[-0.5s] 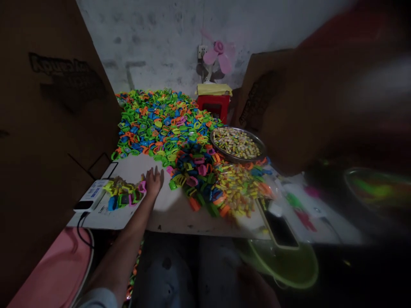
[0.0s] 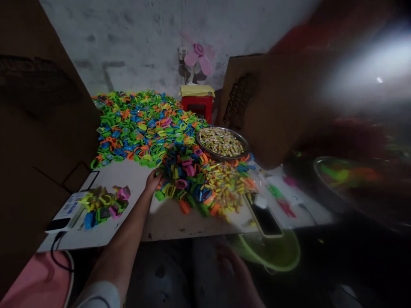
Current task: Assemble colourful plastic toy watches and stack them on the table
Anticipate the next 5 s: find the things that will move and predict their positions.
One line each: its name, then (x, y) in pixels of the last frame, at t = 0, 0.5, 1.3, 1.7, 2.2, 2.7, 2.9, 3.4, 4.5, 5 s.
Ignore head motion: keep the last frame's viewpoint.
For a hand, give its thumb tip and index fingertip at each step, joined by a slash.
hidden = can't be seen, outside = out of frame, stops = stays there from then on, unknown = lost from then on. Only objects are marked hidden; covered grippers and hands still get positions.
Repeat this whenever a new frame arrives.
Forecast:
green toy watch: hidden (157, 184) (187, 263) (192, 274) (188, 279) (147, 225) (112, 198) hidden hidden hidden
green toy watch: hidden hidden hidden hidden hidden hidden (160, 210) (160, 212) (183, 261) (168, 264)
wrapped candy stick: hidden hidden hidden hidden hidden hidden hidden (229, 225) (197, 256) (188, 264)
left hand: (162, 170)/(161, 169) (159, 188)/(157, 185) (201, 280)/(185, 254) (204, 284)/(196, 260) (203, 283)/(194, 256) (155, 226)/(152, 215) (124, 198)/(119, 189) (159, 210)/(159, 207) (192, 268)/(187, 239) (177, 260)/(174, 245)
right hand: (219, 261)/(217, 254) (205, 236)/(203, 234) (206, 271)/(198, 244) (212, 280)/(210, 277) (207, 288)/(205, 294) (219, 225)/(218, 220) (221, 219)/(218, 214) (224, 222)/(225, 224) (202, 263)/(197, 264) (201, 264)/(204, 257)

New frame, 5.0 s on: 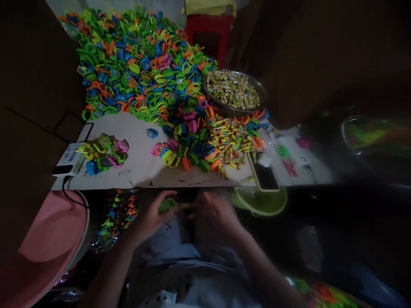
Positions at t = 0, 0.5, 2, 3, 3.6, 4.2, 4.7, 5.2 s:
green toy watch: (168, 205) (117, 147) hidden hidden hidden hidden hidden hidden
yellow toy watch: (170, 157) (170, 157) (185, 199) (183, 210) (176, 215) (109, 142) hidden hidden
blue toy watch: hidden hidden (153, 158) (153, 158) (153, 158) (153, 158) (149, 161) (184, 195)
right hand: (197, 207)/(201, 202) (236, 181)/(240, 185) (198, 204)/(191, 199) (202, 212)/(192, 209) (189, 223)/(189, 227) (230, 183)/(223, 177) (222, 184)/(219, 181) (197, 206)/(191, 204)

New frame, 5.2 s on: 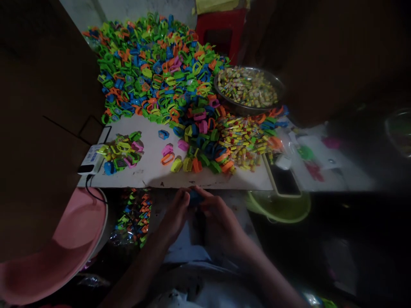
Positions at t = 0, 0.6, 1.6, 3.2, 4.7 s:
blue toy watch: (194, 198) (193, 204) (118, 161) (112, 182) (112, 182)
yellow toy watch: (177, 164) (177, 164) (177, 164) (192, 201) (195, 197)
left hand: (190, 194)/(193, 193) (204, 211)/(194, 195) (128, 158)/(118, 152) (200, 206)/(196, 189) (204, 198)/(200, 186)
right hand: (207, 209)/(201, 207) (213, 206)/(210, 204) (245, 176)/(242, 165) (213, 203)/(208, 204) (214, 199)/(209, 202)

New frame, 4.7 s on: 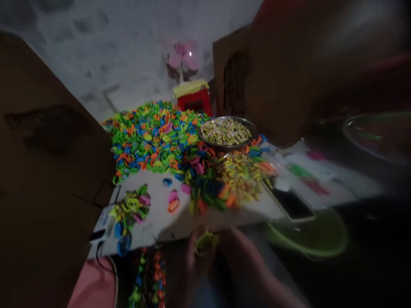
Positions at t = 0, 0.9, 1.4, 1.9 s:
yellow toy watch: (205, 244) (211, 263) (210, 274) (213, 278)
wrapped candy stick: hidden hidden (212, 249) (217, 262)
left hand: (213, 242)/(207, 229) (208, 252)/(214, 256) (214, 264)/(206, 266) (212, 265)/(209, 257)
right hand: (223, 241)/(219, 246) (223, 268)/(222, 271) (219, 264)/(214, 240) (213, 267)/(219, 272)

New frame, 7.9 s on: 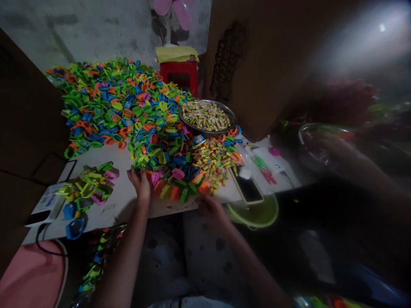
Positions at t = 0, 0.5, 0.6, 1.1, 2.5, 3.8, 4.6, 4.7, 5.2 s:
orange toy watch: (152, 185) (160, 185) (159, 185) (176, 210) (179, 233) (176, 240) (178, 241) (179, 241) (176, 251)
wrapped candy stick: hidden hidden hidden (193, 200) hidden (195, 240) (194, 249) (193, 256) (187, 267)
left hand: (144, 170)/(135, 165) (159, 191)/(157, 186) (158, 189)/(158, 186) (164, 207)/(170, 207) (187, 235)/(179, 227) (183, 244)/(174, 247) (176, 240)/(178, 248) (177, 243)/(177, 250) (169, 253)/(170, 260)
right hand: (197, 202)/(195, 203) (213, 195)/(213, 192) (216, 196)/(216, 194) (195, 218)/(191, 213) (192, 234)/(189, 236) (188, 238)/(185, 242) (186, 248)/(181, 250) (186, 250)/(179, 252) (179, 265)/(173, 266)

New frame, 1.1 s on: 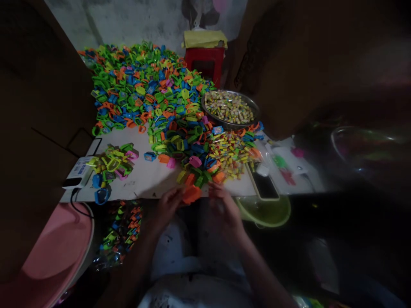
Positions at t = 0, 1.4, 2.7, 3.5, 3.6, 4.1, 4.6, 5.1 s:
orange toy watch: (191, 194) (194, 214) (190, 220) (193, 221) (194, 220) (190, 229) (185, 234) (186, 267)
wrapped candy stick: (213, 186) hidden (211, 222) (211, 228) (210, 234) (204, 242) (198, 241) (203, 270)
left hand: (183, 188)/(187, 190) (204, 216)/(196, 208) (200, 223)/(191, 225) (196, 217)/(195, 226) (197, 220)/(194, 227) (188, 228)/(186, 235) (186, 236)/(189, 236) (186, 269)/(193, 262)
right hand: (213, 202)/(209, 197) (208, 216)/(205, 217) (205, 219)/(202, 222) (203, 227)/(199, 227) (203, 229)/(198, 229) (195, 240)/(191, 239) (192, 243)/(188, 239) (191, 273)/(187, 275)

